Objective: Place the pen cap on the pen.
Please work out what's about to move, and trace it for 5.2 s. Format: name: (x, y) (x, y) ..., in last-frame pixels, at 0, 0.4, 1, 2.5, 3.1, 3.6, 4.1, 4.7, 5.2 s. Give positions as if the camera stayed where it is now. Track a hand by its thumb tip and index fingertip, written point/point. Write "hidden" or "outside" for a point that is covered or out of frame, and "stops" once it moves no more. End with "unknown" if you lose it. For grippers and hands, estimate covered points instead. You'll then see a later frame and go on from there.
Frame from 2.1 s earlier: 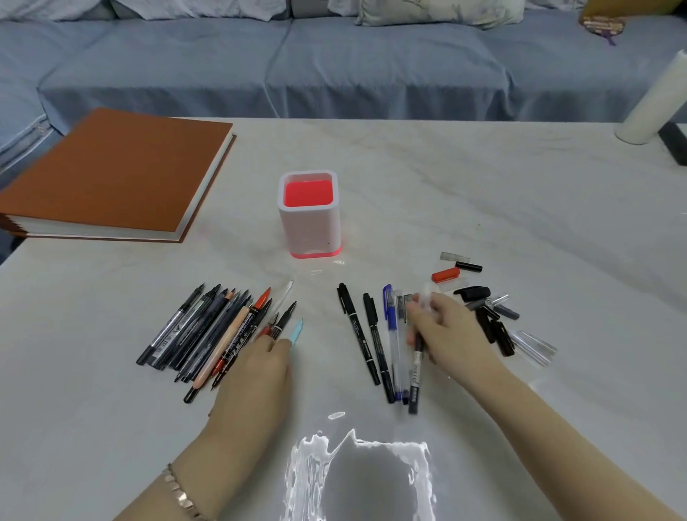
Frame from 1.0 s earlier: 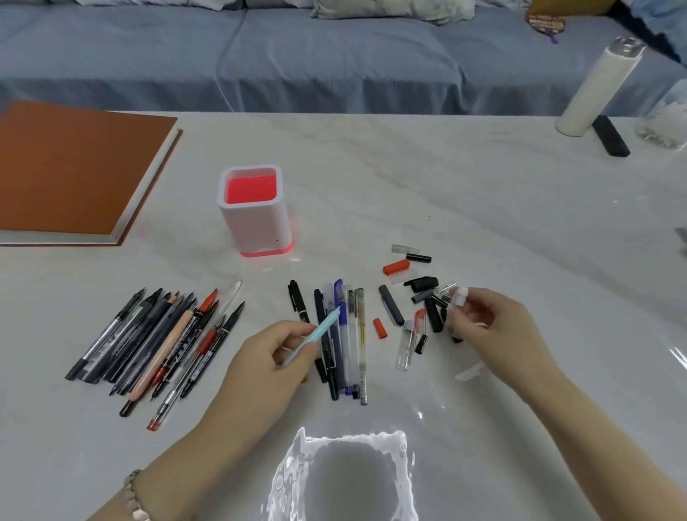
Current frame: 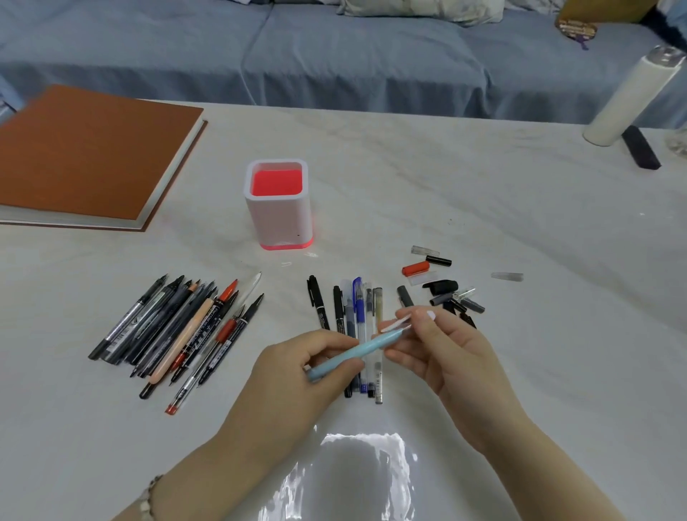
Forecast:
light blue pen: (356, 352) (369, 352) (294, 349) (312, 344) stops
translucent pen cap with white clip: (413, 320) (401, 328) (328, 280) hidden hidden hidden hidden hidden hidden
black twin-tip marker: (232, 338) (232, 338) (227, 324) (282, 315) (286, 333) (294, 345) (309, 349) (336, 335) (356, 357)
small black marker cap: (438, 347) (438, 347) (438, 347) (424, 332) (377, 344) (376, 348) (360, 366) hidden hidden
black marker cap with clip: (469, 330) (469, 330) (469, 330) (469, 330) (469, 330) (469, 330) (469, 330) (475, 325) (447, 305)
left hand: (365, 360)/(373, 344) (360, 356)/(372, 366) (234, 356)/(236, 347) (302, 310)/(306, 306) (311, 320)/(309, 315) (332, 338)/(325, 329) (325, 341)/(327, 337) (324, 337)/(342, 349) (355, 355)/(374, 355)
right hand: (418, 315)/(390, 317) (399, 326)/(377, 336) (316, 300)/(307, 298) (417, 332)/(413, 325) (363, 354)/(373, 339) (365, 359)/(370, 346) (353, 373)/(348, 371) (475, 330)/(470, 308) (445, 301)/(448, 281)

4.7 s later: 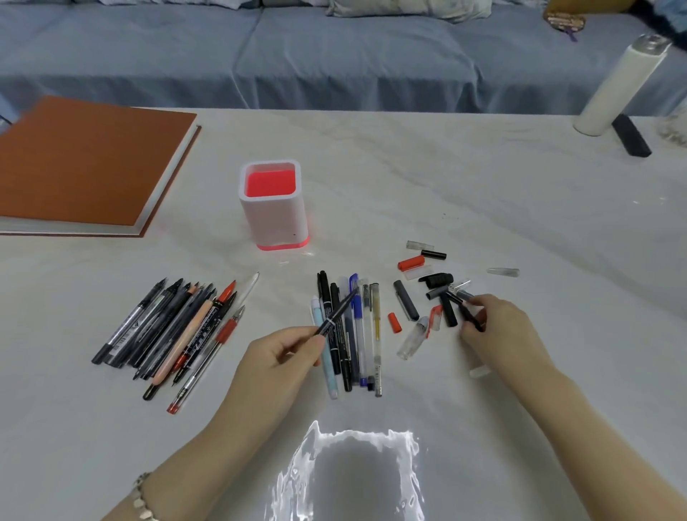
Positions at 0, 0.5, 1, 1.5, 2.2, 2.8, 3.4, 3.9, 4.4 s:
black twin-tip marker: (327, 324) (346, 343) (359, 349) (366, 351) (377, 325) (363, 332) stops
black marker cap with clip: (470, 316) (438, 295) (421, 304) (399, 325) (370, 283) hidden hidden hidden hidden
red gel pen: (206, 360) (206, 360) (206, 360) (206, 360) (220, 331) (272, 330) (325, 343) (337, 346) (347, 348)
clear and red pen cap: (435, 319) hidden hidden hidden hidden (430, 325) (442, 304) (397, 307) (381, 324)
left hand: (321, 333)/(338, 342) (351, 348)/(368, 346) (361, 358)/(378, 355) (352, 354)/(363, 382) (217, 350)/(221, 345) (270, 333)/(277, 319) (317, 350)/(335, 342) (332, 353)/(355, 344) (330, 359)/(348, 358)
right hand: (471, 322)/(466, 300) (437, 291)/(439, 272) (422, 301)/(424, 283) (392, 324)/(395, 316) (363, 304)/(359, 298) (437, 312)/(428, 317) (431, 307)/(417, 286) (387, 306)/(385, 284) (379, 314)/(368, 307)

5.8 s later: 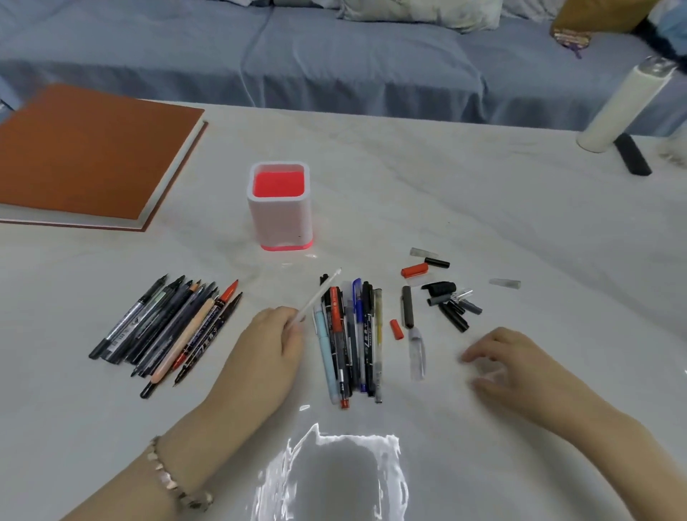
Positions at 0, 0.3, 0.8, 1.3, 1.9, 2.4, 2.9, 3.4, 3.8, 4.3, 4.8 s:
white pen: (310, 304) (343, 315) (349, 338) (351, 351) (357, 356) (371, 352) (350, 356) stops
white pen cap: (492, 374) (474, 373) (430, 304) (407, 311) (395, 332) (375, 292) hidden hidden hidden hidden hidden
black twin-tip marker: (209, 338) (209, 338) (209, 338) (209, 338) (209, 338) (209, 338) (234, 337) (303, 332) (318, 337) (309, 316) (325, 325)
short black pen cap: (453, 316) (453, 316) (453, 316) (453, 316) (453, 316) (453, 316) (453, 316) (451, 307) (452, 308) (413, 323) (393, 340)
left hand: (298, 316)/(307, 329) (328, 327)/(343, 326) (337, 348)/(357, 347) (342, 361)/(361, 362) (343, 362)/(355, 391) (244, 346)/(257, 334) (234, 342)/(236, 341) (302, 331)/(290, 344) (316, 334)/(315, 340) (308, 301)/(316, 309) (321, 306)/(330, 312)
right hand: (465, 376)/(449, 360) (460, 372)/(466, 376) (419, 304)/(418, 292) (402, 309)/(396, 296) (392, 322)/(378, 323) (370, 294)/(380, 274) (384, 326)/(375, 326) (458, 301)/(451, 301) (459, 302)/(458, 320) (408, 331)/(404, 316) (384, 345)/(382, 333)

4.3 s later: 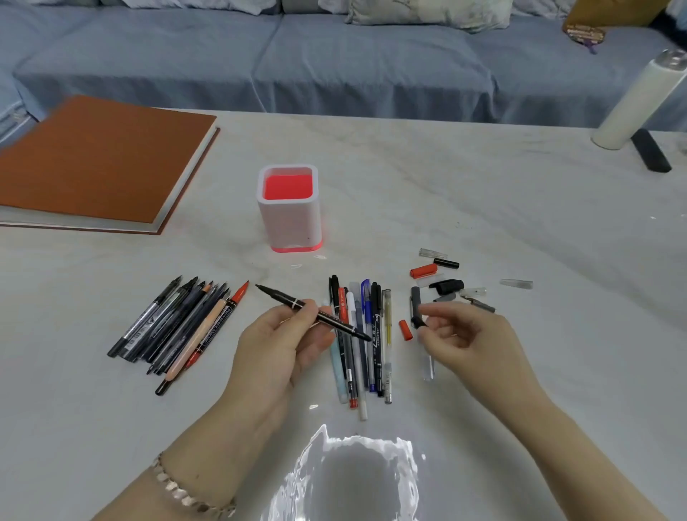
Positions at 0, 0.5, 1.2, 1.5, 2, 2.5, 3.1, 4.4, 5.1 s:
black twin-tip marker: (315, 314) (329, 321) (336, 336) (347, 320) (323, 325) (344, 331) (351, 341) (360, 373) (351, 367)
short black pen cap: (420, 322) (398, 337) (402, 355) (415, 343) (476, 327) hidden hidden hidden (491, 321)
black marker cap with clip: (458, 322) (458, 322) (458, 322) (458, 322) (458, 322) (458, 322) (462, 332) (429, 321) (380, 346)
left hand: (315, 300)/(323, 308) (328, 304)/(337, 311) (343, 330)/(349, 324) (344, 301)/(344, 320) (321, 304)/(327, 310) (340, 309)/(348, 306) (352, 325)/(361, 324) (369, 371)/(375, 358) (362, 369)/(372, 373)
right hand: (415, 331)/(411, 315) (391, 344)/(388, 331) (399, 355)/(388, 359) (403, 346)/(389, 334) (481, 324)/(473, 310) (458, 286)/(444, 271) (456, 325)/(455, 320) (420, 323)/(431, 298) (377, 347)/(391, 329)

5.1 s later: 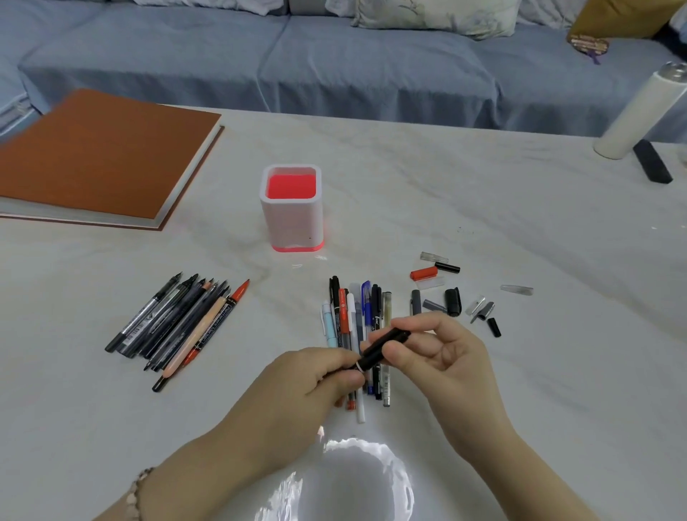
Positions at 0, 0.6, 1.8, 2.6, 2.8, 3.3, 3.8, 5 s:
black twin-tip marker: (377, 317) (377, 317) (377, 317) (377, 317) (376, 336) (364, 331) (317, 317) (317, 315)
black twin-tip marker: (354, 367) (244, 342) (260, 325) (259, 310) (280, 302) (317, 299) (274, 330) (288, 314)
black marker cap with clip: (383, 347) (227, 298) (222, 289) (246, 274) (282, 282) (323, 288) (251, 297) (285, 299)
black twin-tip marker: (337, 315) (337, 315) (303, 311) (298, 318) (299, 347) stops
black twin-tip marker: hidden (350, 345) (350, 345) (350, 345) (350, 345) (350, 345) (350, 345) (359, 319)
left hand: (362, 370)/(372, 375) (256, 323)/(266, 327) (313, 299)/(271, 314) (310, 302)/(270, 312) (316, 320)/(283, 323) (344, 317)/(325, 321) (336, 315)/(287, 327) (318, 335)/(288, 337)
right hand: (378, 348)/(393, 331) (351, 323)/(347, 321) (353, 334)/(356, 365) (373, 326)/(382, 351) (373, 337)/(392, 355) (396, 346)/(379, 334) (356, 341)/(363, 367) (362, 340)/(364, 366)

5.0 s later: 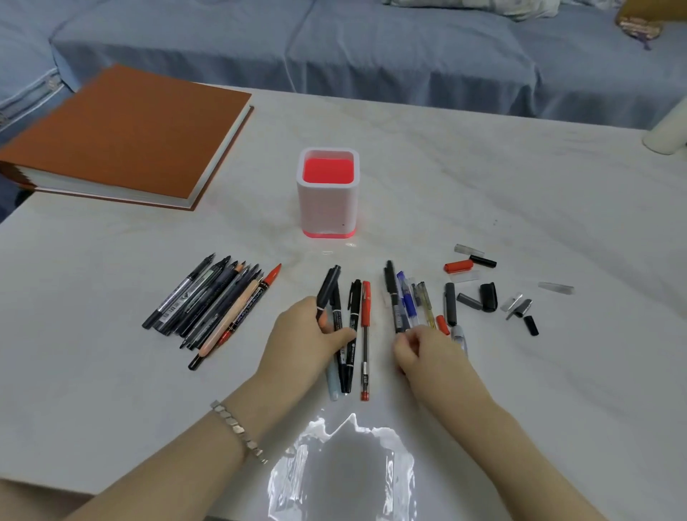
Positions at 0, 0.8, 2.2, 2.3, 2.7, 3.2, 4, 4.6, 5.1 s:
black twin-tip marker: (323, 301) (257, 297) (341, 339) (339, 340) (352, 339) (406, 333) (366, 327) (376, 325) (384, 344)
black marker cap with clip: (328, 287) (222, 272) (293, 328) (291, 327) (305, 320) hidden hidden hidden hidden
black twin-tip marker: (396, 310) (279, 268) (303, 295) (303, 295) (303, 295) (303, 288) (364, 335) (385, 361) (398, 380)
small black marker cap: hidden (451, 357) (410, 353) (407, 353) (413, 363) (465, 346) (449, 320) (449, 335) (439, 368)
left hand: (352, 324)/(324, 325) (287, 255)/(290, 256) (345, 318)/(354, 336) (346, 319)/(352, 338) (350, 306)/(390, 324) (304, 291)/(294, 279) (356, 340)/(373, 362) (390, 362)/(401, 372) (401, 378)/(403, 392)
right hand: (398, 331)/(400, 358) (426, 347)/(405, 349) (387, 356)/(380, 360) (386, 357)/(384, 353) (385, 361)/(379, 325) (439, 341)/(432, 334) (447, 307)/(433, 308) (434, 334)/(430, 329) (412, 368)/(409, 372)

